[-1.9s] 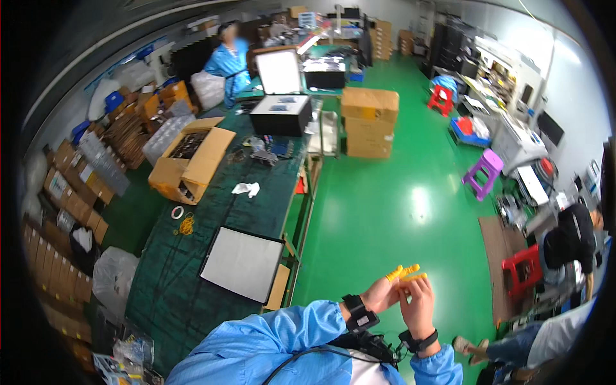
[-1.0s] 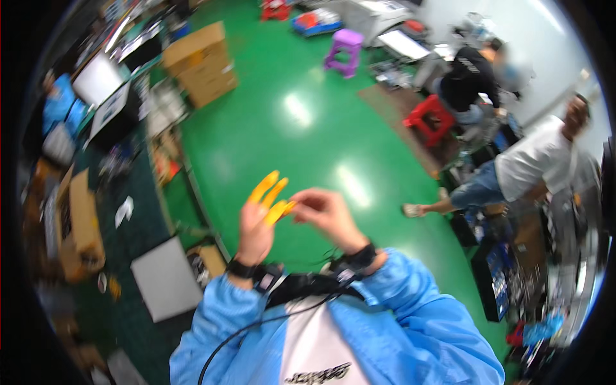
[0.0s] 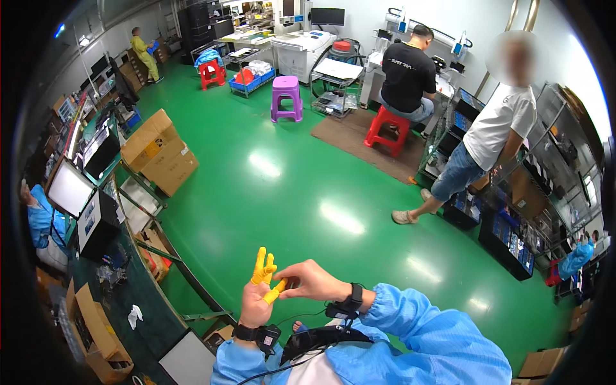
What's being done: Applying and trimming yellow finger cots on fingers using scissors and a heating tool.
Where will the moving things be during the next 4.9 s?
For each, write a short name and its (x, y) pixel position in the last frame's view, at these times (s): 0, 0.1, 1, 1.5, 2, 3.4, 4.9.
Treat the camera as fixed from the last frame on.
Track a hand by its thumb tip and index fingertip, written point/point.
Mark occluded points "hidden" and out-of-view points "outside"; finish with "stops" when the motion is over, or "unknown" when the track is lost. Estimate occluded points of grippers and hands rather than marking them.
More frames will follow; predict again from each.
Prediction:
left hand: (280, 292)/(276, 263) (284, 283)/(281, 256) (300, 128)/(306, 125) (262, 153)/(267, 155) (303, 89)/(303, 89) (344, 50)/(345, 51) (342, 16)/(348, 29)
right hand: (284, 297)/(280, 285) (286, 292)/(283, 280) (306, 148)/(304, 149) (380, 184)/(381, 187) (373, 133)/(372, 136) (347, 48)/(348, 50) (340, 29)/(345, 27)

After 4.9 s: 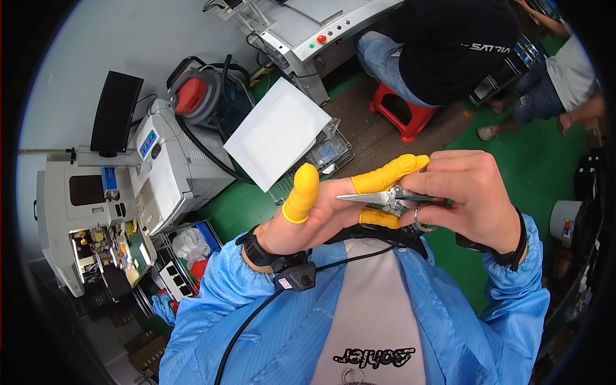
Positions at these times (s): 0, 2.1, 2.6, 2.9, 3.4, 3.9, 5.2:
small metal scissors: (393, 198) (402, 196) (384, 189) (383, 205) (386, 201) (421, 121) (367, 132)
left hand: (286, 159)/(409, 163) (302, 122)/(389, 108) (350, 148)/(424, 154) (378, 184)/(436, 201) (376, 185)/(442, 202) (303, 120)/(368, 92) (357, 120)/(376, 118)
right hand: (416, 223)/(409, 188) (432, 215)/(424, 176) (433, 199)/(410, 163) (431, 220)/(407, 191) (435, 219)/(414, 190) (407, 154)/(408, 139) (370, 159)/(358, 138)

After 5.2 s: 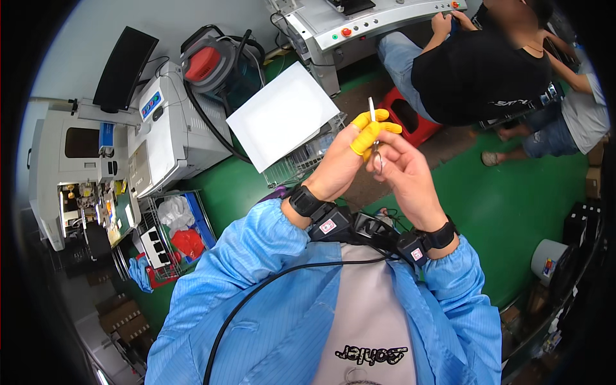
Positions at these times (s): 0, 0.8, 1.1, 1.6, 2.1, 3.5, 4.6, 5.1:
small metal scissors: (374, 133) hidden hidden hidden (368, 182) (287, 129) hidden hidden
left hand: (371, 120)/(389, 122) (369, 167)/(367, 159) (368, 181)/(365, 175) (379, 196)/(372, 189) (360, 186)/(367, 178) (294, 129)/(279, 121) (375, 360)/(375, 356) (361, 382)/(359, 381)
right hand: (376, 162)/(367, 138) (333, 200)/(324, 185) (342, 189)/(330, 180) (338, 210)/(322, 191) (309, 214)/(300, 188) (377, 294)/(381, 292) (286, 319)/(287, 314) (275, 346)/(276, 341)

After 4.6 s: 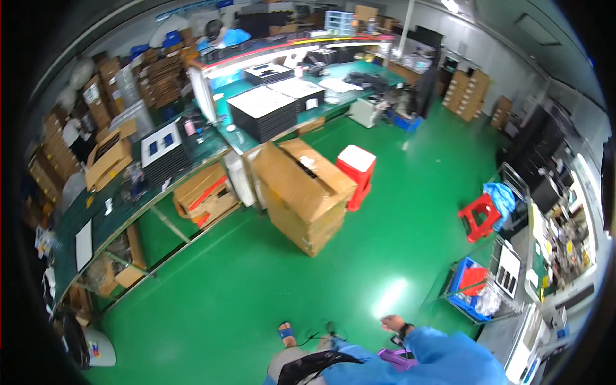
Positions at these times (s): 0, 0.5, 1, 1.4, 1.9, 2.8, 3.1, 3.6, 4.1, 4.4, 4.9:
thin black cable: hidden hidden hidden hidden (407, 153) (380, 117) (371, 125) (379, 133) (388, 125) (392, 126) (376, 168)
left hand: (254, 306)/(256, 310) (250, 245)/(252, 241) (380, 233)/(379, 234) (371, 181)/(373, 182) (363, 206)/(361, 210) (328, 131)/(324, 133) (337, 147)/(335, 150) (336, 158)/(332, 161) (310, 187)/(304, 190) (299, 191)/(294, 194) (317, 172)/(312, 176)
right hand: (381, 321)/(380, 322) (382, 272)/(382, 277) (463, 243)/(462, 246) (454, 239)/(453, 244) (414, 148)/(410, 153) (381, 121)/(380, 120) (373, 124)/(372, 126) (393, 126)/(392, 129) (415, 113)/(415, 116) (417, 111)/(416, 113) (402, 116)/(401, 114)

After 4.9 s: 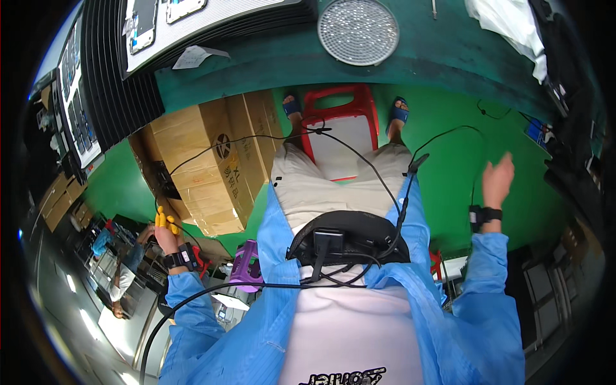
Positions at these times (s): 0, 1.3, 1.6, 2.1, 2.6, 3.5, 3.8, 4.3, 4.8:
thin black cable: (351, 149) (293, 150) (289, 156) (285, 155) (274, 160) (298, 156) (304, 144) (291, 141) (284, 128)
left hand: (162, 212)/(162, 204) (292, 161)/(284, 144) (281, 163)/(275, 149) (287, 173)/(285, 164) (277, 167)/(264, 149) (287, 168)/(283, 148) (298, 163)/(296, 144) (279, 159)/(278, 142) (249, 147)/(240, 129)
right hand: (494, 161)/(501, 156) (300, 144)/(297, 151) (296, 143)/(298, 153) (298, 160)/(293, 150) (295, 164)/(292, 154) (317, 157)/(320, 151) (309, 158)/(313, 152) (323, 149)/(317, 131) (310, 128)/(306, 115)

